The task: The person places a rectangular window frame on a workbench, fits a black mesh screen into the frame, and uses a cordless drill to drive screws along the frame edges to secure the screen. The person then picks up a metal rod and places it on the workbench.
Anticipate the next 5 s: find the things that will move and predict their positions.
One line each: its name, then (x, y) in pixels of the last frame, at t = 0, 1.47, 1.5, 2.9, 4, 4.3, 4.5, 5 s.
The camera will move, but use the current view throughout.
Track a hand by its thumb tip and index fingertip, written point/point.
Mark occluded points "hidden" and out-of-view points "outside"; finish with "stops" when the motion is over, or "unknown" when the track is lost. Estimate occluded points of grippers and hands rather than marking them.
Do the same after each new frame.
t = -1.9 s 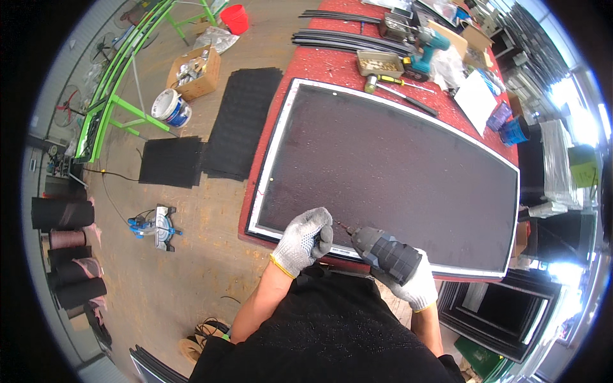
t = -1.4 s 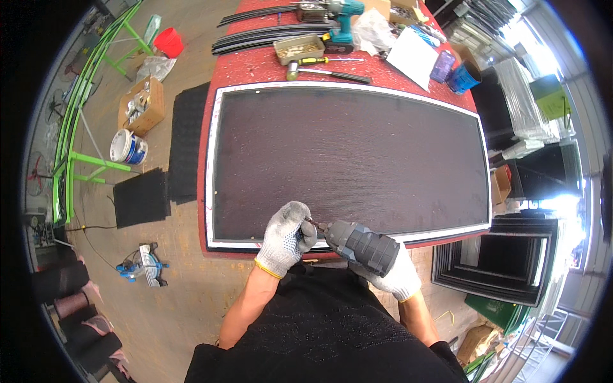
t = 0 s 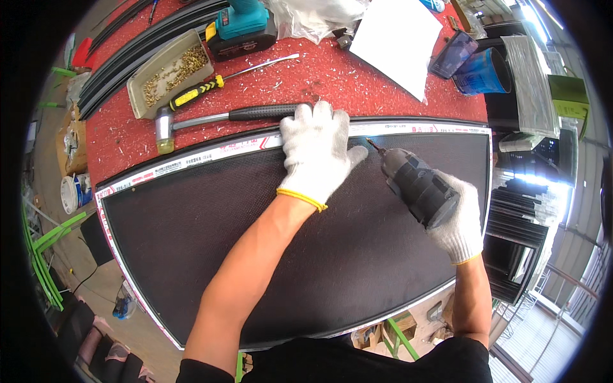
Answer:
grey and black cordless drill: (420, 188) (411, 165) (412, 165) (412, 329) (403, 324) (435, 303) (440, 302) (412, 300)
left hand: (360, 152)/(336, 127) (364, 146)/(335, 119) (364, 145)/(335, 118) (266, 324)/(268, 306) (358, 316)/(360, 315) (389, 313)/(390, 309) (393, 317)/(394, 312) (369, 305)/(371, 305)
right hand: (413, 208)/(422, 177) (430, 183)/(433, 156) (429, 182)/(433, 154) (394, 340)/(402, 330) (391, 336)/(396, 327) (424, 320)/(424, 310) (429, 321)/(427, 308) (409, 319)/(406, 304)

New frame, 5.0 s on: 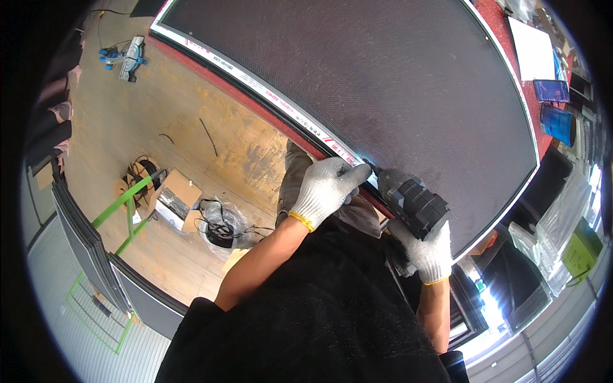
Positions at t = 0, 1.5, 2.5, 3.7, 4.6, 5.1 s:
grey and black cordless drill: (413, 203) (407, 180) (400, 223) (383, 257) (510, 260) (520, 220)
small brass screw: (364, 160) hidden (350, 145) (350, 145) hidden hidden
small brass screw: hidden hidden hidden hidden (521, 209) (522, 171)
left hand: (366, 168)/(357, 181) (337, 138)/(327, 152) (312, 162)/(319, 151) (376, 187)/(383, 197) (497, 161)/(511, 153) (503, 145)/(517, 126)
right hand: (390, 227)/(401, 205) (420, 206)/(426, 172) (398, 238)/(403, 223) (361, 262)/(379, 252) (499, 250)/(512, 247) (513, 220)/(520, 214)

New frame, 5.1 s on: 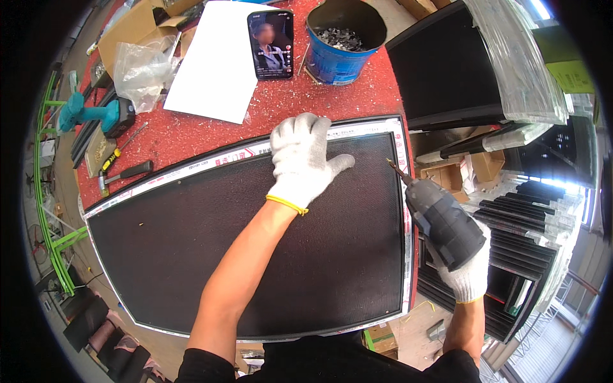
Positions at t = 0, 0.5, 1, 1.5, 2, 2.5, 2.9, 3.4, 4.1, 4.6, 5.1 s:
grey and black cordless drill: (443, 223) (401, 194) (398, 193) (389, 195) (396, 180) (398, 155) (393, 147) (422, 208) (404, 323) (349, 346) (337, 354)
small brass screw: (390, 162) (353, 146) (348, 148) (347, 145) (343, 144) hidden hidden hidden hidden hidden (338, 143)
left hand: (345, 160)/(329, 123) (347, 158)/(330, 131) (347, 158)/(331, 131) (348, 163)/(328, 130) (354, 157)/(332, 128) (357, 153)/(331, 124) (341, 167)/(326, 138) (293, 202)/(266, 164) (96, 147)/(98, 144) (167, 221)/(163, 218) (160, 224)/(162, 215)
right hand: (430, 237)/(436, 216) (397, 211)/(408, 181) (394, 210)/(403, 182) (386, 211)/(399, 187) (396, 195)/(408, 174) (416, 175)/(414, 161) (418, 168)/(409, 143) (426, 234)/(419, 209) (384, 336)/(384, 303) (334, 354)/(332, 333) (324, 363)/(329, 353)

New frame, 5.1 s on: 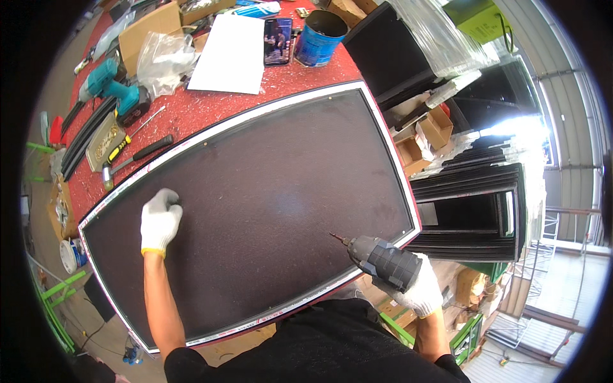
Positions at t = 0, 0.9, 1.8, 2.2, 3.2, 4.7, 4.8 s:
grey and black cordless drill: (385, 262) (403, 240) (438, 202) (414, 157) (389, 156) (403, 145) (406, 137)
small brass screw: hidden (357, 232) (392, 161) (381, 126) hidden (374, 123) (374, 122)
left hand: (173, 205)/(174, 198) (325, 226)/(330, 223) (370, 181)/(362, 166) (362, 135)/(354, 115) (368, 133)/(363, 112) (361, 133)/(354, 108) (362, 134)/(354, 108)
right hand: (377, 280)/(377, 264) (399, 256)/(396, 238) (423, 220)/(425, 201) (406, 170)/(409, 150) (390, 170)/(395, 148) (404, 150)/(407, 143) (406, 148)/(409, 141)

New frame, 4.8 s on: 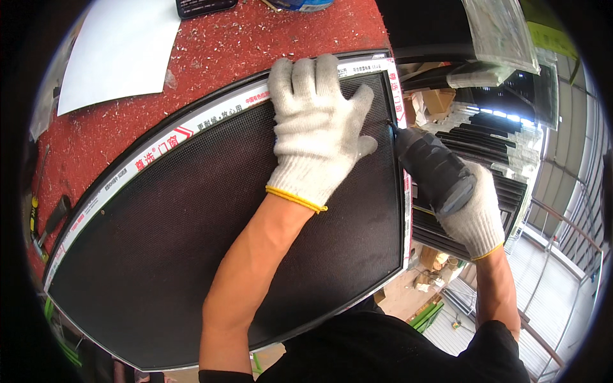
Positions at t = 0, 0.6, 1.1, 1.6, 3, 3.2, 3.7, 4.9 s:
grey and black cordless drill: (435, 170) (429, 145) (425, 145) (433, 209) (323, 373) (321, 368) (300, 329) outside
left hand: (366, 139)/(363, 96) (365, 135)/(361, 91) (245, 163)/(187, 141) (215, 233)/(173, 231) (125, 284)/(95, 279) (109, 269)/(83, 263) (90, 273)/(73, 281) (51, 117)/(53, 113)
right hand: (430, 191)/(436, 175) (436, 166)/(439, 155) (433, 171)/(432, 154) (423, 232)/(417, 206) (315, 372)/(304, 368) (315, 368)/(299, 361) (288, 334)/(280, 319) outside/(275, 379)

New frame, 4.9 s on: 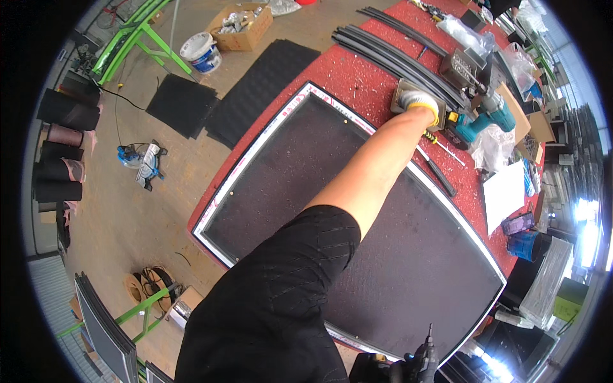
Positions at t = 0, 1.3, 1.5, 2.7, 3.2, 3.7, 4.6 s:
grey and black cordless drill: (420, 366) (388, 363) (388, 360) (398, 341) (372, 323) (377, 307) (344, 156)
small brass screw: hidden hidden hidden (389, 287) (364, 266) (338, 206) (302, 130)
left hand: (428, 115)/(422, 110) (406, 93)/(401, 86) (406, 87)/(402, 87) (388, 268)/(389, 279) (365, 247)/(364, 257) (343, 246)/(349, 245) (305, 140)/(281, 133)
right hand: (397, 362)/(430, 347) (364, 358)/(387, 351) (364, 355)/(387, 349) (370, 343)/(387, 334) (345, 327)/(362, 316) (343, 310)/(360, 293) (352, 158)/(348, 132)

